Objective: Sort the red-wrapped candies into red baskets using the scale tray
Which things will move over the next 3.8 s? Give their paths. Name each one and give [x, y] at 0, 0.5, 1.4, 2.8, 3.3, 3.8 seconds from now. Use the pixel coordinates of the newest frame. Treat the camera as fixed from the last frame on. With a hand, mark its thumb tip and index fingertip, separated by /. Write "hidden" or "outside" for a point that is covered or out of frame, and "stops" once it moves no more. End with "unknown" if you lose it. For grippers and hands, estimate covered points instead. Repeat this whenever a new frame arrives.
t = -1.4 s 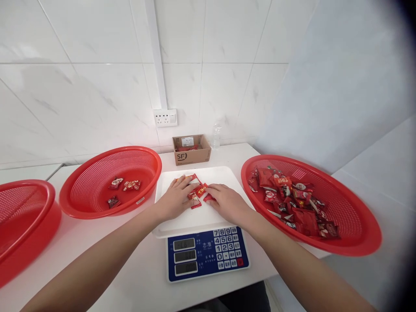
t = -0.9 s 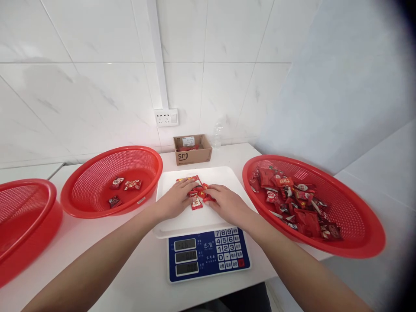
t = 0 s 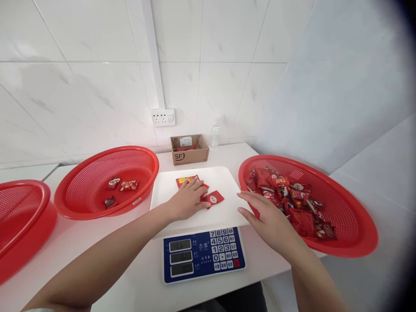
red basket with a few candies: [108, 183] [108, 183] [108, 183] hidden [24, 282] outside
empty red basket: [14, 223] [14, 223] [14, 223] hidden [90, 176] [113, 174]
left hand: [211, 204]/[209, 194] [211, 203]/[208, 189] [154, 233]/[158, 218] unknown
right hand: [240, 206]/[235, 195] [257, 210]/[254, 199] [258, 210]/[254, 201] [263, 214]/[259, 202] unknown

